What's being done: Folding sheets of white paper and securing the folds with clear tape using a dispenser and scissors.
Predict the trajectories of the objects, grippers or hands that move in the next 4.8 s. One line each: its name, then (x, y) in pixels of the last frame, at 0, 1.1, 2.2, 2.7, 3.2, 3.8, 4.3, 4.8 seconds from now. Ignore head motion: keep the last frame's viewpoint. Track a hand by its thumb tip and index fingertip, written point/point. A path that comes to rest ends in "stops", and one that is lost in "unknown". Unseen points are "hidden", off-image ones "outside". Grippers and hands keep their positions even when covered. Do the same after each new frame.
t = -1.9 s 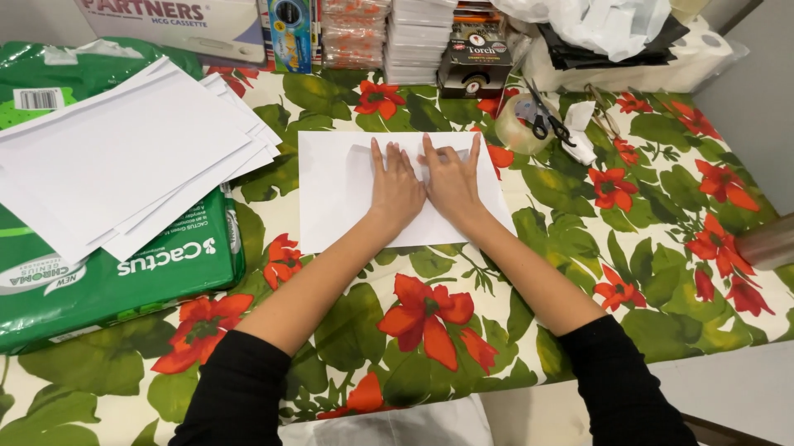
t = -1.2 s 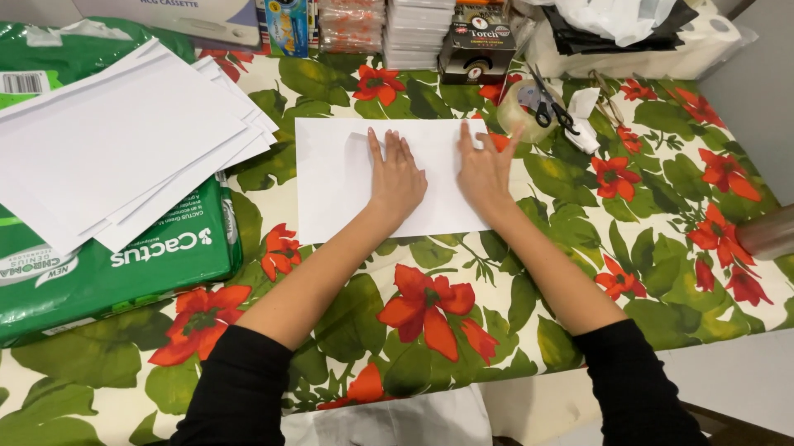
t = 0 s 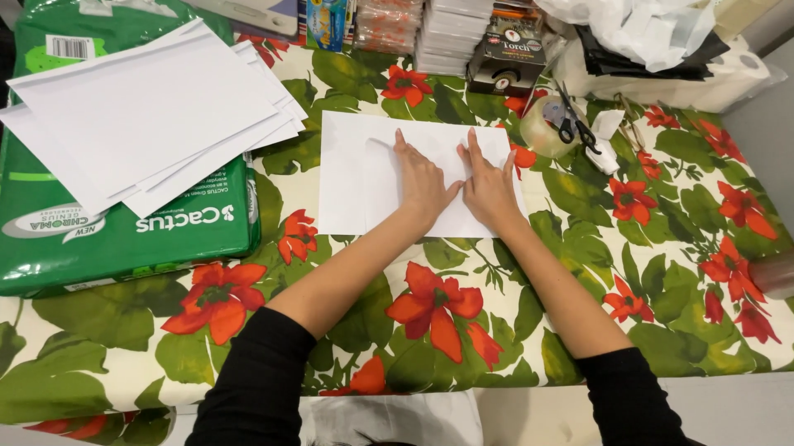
folded white paper envelope: (432, 188) (425, 187) (435, 188) (457, 169) (451, 169) (450, 159) (411, 181) (419, 183)
black-handled scissors: (572, 119) (572, 119) (572, 119) hidden hidden hidden (571, 101) (576, 107)
left hand: (460, 185)/(418, 161) (401, 177)/(360, 140) (428, 139)/(422, 142) (403, 114)/(394, 122) (395, 108)/(391, 109) (384, 108)/(393, 94) (356, 131)/(359, 119) (364, 127)/(365, 118)
right hand: (474, 180)/(470, 133) (460, 156)/(450, 144) (470, 135)/(469, 125) (523, 112)/(525, 111) (519, 117)/(519, 109) (521, 117)/(519, 99) (540, 141)/(552, 119) (567, 131)/(575, 115)

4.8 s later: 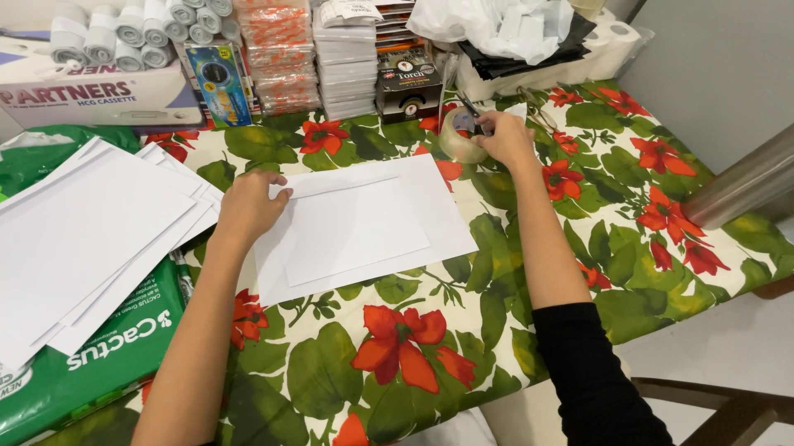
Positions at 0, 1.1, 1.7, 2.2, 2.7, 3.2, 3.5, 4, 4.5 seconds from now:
roll of clear tape: (463, 135) (463, 135) (466, 122) (438, 144) (429, 141) (427, 150) (403, 146) (378, 143) (376, 136)
black-handled scissors: (475, 118) (476, 186) (484, 194) hidden hidden hidden hidden hidden hidden
left hand: (283, 195)/(283, 185) (296, 184)/(297, 175) (311, 180)/(315, 171) (352, 151)/(394, 137) (411, 237)/(409, 175) (383, 187)/(395, 192) (360, 167)/(302, 81) (346, 151)/(337, 141) (331, 147)/(321, 136)
right hand: (476, 140)/(478, 124) (485, 203)/(481, 185) (470, 153)/(473, 135) (427, 205)/(441, 192) (421, 199)/(438, 202) (426, 197)/(433, 201) (413, 189)/(414, 191) (389, 196)/(397, 186) (383, 196)/(392, 184)

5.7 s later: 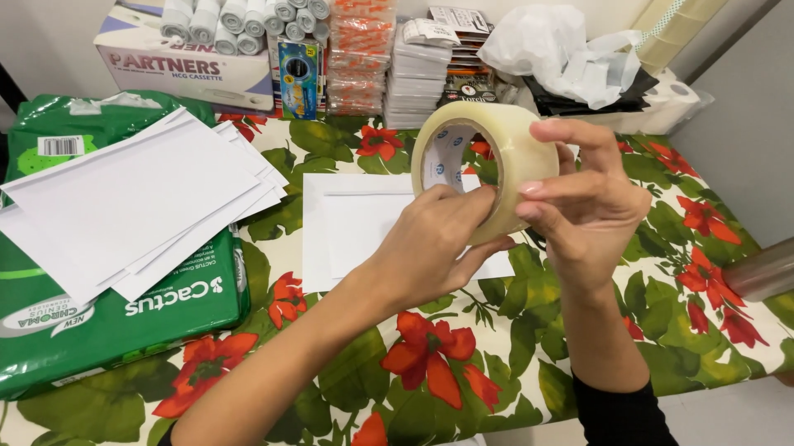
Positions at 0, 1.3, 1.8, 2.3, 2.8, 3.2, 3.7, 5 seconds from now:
roll of clear tape: (481, 171) (454, 168) (445, 178) (432, 200) (425, 210) (415, 217) stops
left hand: (513, 243)/(491, 217) (481, 231)/(474, 191) (463, 216)/(464, 184) (449, 207)/(449, 195) (452, 214)/(434, 200) (448, 212)/(403, 189) (432, 166)/(417, 138) (431, 143)/(431, 140)
right hand: (522, 202)/(532, 195) (484, 181)/(492, 165) (468, 152)/(472, 157) (488, 148)/(528, 137) (446, 144)/(471, 113) (430, 158)/(424, 100) (436, 174)/(404, 104) (549, 247)/(543, 228)

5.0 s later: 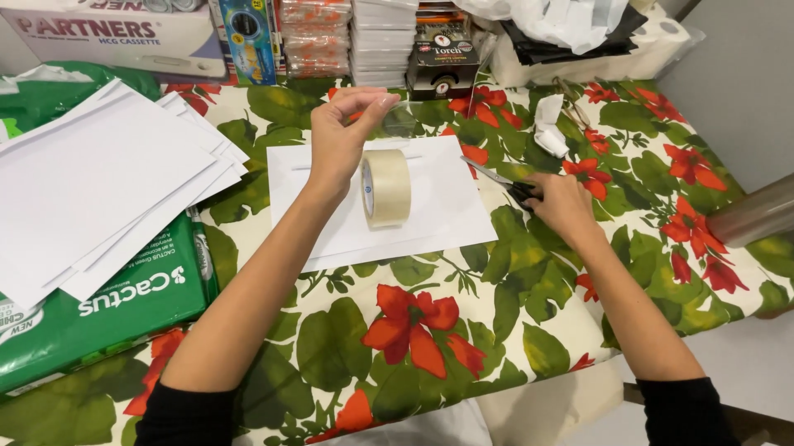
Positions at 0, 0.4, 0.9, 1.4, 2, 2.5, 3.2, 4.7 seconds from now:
black-handled scissors: (509, 185) (509, 189) (493, 150) (458, 123) (456, 122) (461, 122) (464, 124) (455, 131)
left hand: (393, 98)/(393, 95) (391, 93)/(393, 92) (386, 96)/(399, 103) (387, 95)/(398, 102) (386, 93)/(398, 98) (378, 104)/(400, 102) (391, 121)/(395, 93) (390, 112)/(373, 58)
right hand: (531, 204)/(525, 184) (527, 214)/(531, 202) (519, 191)/(500, 142) (499, 149)/(465, 112) (495, 144)/(466, 115) (497, 142)/(471, 116) (502, 140)/(475, 114) (489, 153)/(460, 123)

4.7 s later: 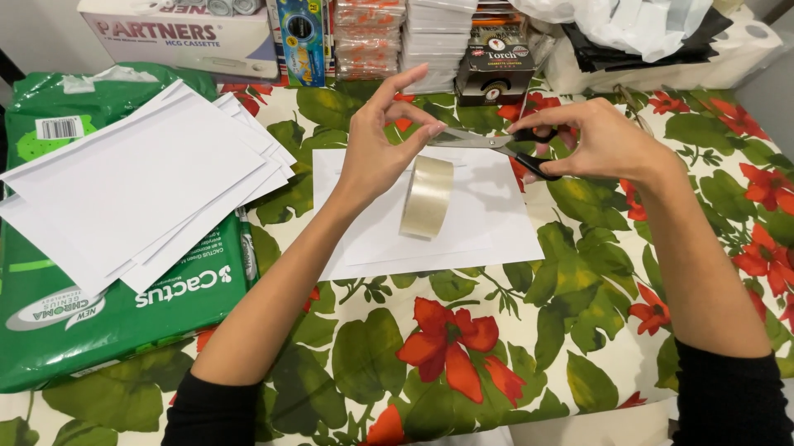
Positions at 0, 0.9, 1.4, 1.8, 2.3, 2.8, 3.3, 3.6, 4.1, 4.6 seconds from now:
black-handled scissors: (505, 142) (506, 146) (511, 149) (496, 158) (497, 159) (501, 159) (506, 156) (542, 140) (560, 195) (556, 199)
cut piece of clear tape: hidden hidden hidden hidden hidden hidden (401, 96) (399, 113) (386, 110) (389, 110)
left hand: (441, 125)/(428, 69) (434, 140)/(402, 53) (435, 137)/(392, 45) (436, 137)/(391, 46) (434, 137)/(392, 46) (433, 131)/(396, 53) (444, 170)/(398, 82) (438, 179)/(401, 105) (431, 189)/(375, 102) (442, 184)/(385, 93)
right hand: (542, 169)/(512, 136) (548, 165)/(519, 139) (557, 183)/(524, 141) (540, 185)/(507, 153) (539, 181)/(508, 151) (545, 176)/(516, 154) (541, 177)/(517, 145) (562, 177)/(565, 152) (571, 217)/(581, 211) (559, 214)/(558, 200)

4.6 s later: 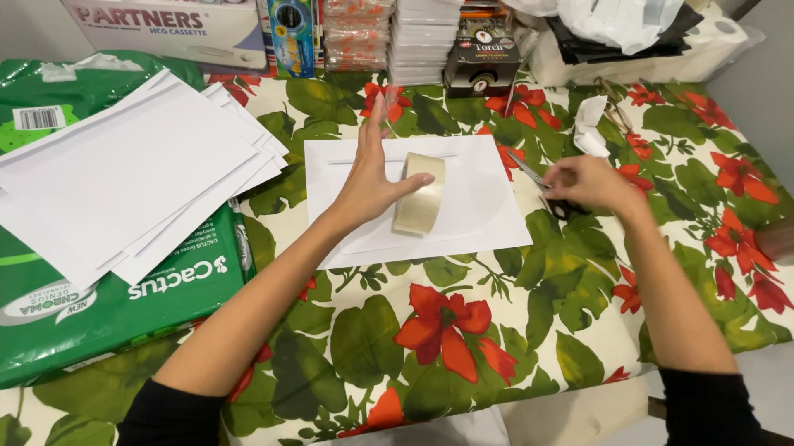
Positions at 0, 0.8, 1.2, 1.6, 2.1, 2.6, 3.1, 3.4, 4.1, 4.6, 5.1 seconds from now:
folded white paper envelope: (391, 208) (391, 208) (391, 208) (391, 208) (380, 196) (414, 207) (414, 203) stops
flat white paper sheet: (396, 202) (396, 202) (396, 202) (396, 202) (396, 202) (407, 197) (416, 198) stops
roll of clear tape: (419, 195) (549, 159) stops
cut piece of clear tape: (387, 99) (345, 99) (362, 104) (357, 113) (313, 160) (356, 178) (361, 189) (357, 189) (364, 193) (376, 199) (380, 203)
left hand: (440, 172)/(383, 83) (325, 154)/(327, 95) (340, 171)/(349, 107) (344, 182)/(343, 112) (337, 232)/(311, 155) (351, 260)/(352, 186) (351, 267)/(355, 195) (349, 262)/(349, 194) (350, 261)/(355, 195) (359, 273)/(369, 201) (362, 278)/(371, 207)
right hand: (548, 202)/(547, 189) (556, 185)/(546, 167) (441, 178)/(438, 165) (427, 156)/(429, 155) (380, 211)/(414, 145) (434, 211)/(408, 170) (387, 196)/(386, 206) (380, 210)/(382, 219) (381, 216)/(380, 222) (368, 227)/(384, 217) (377, 226)/(393, 194)

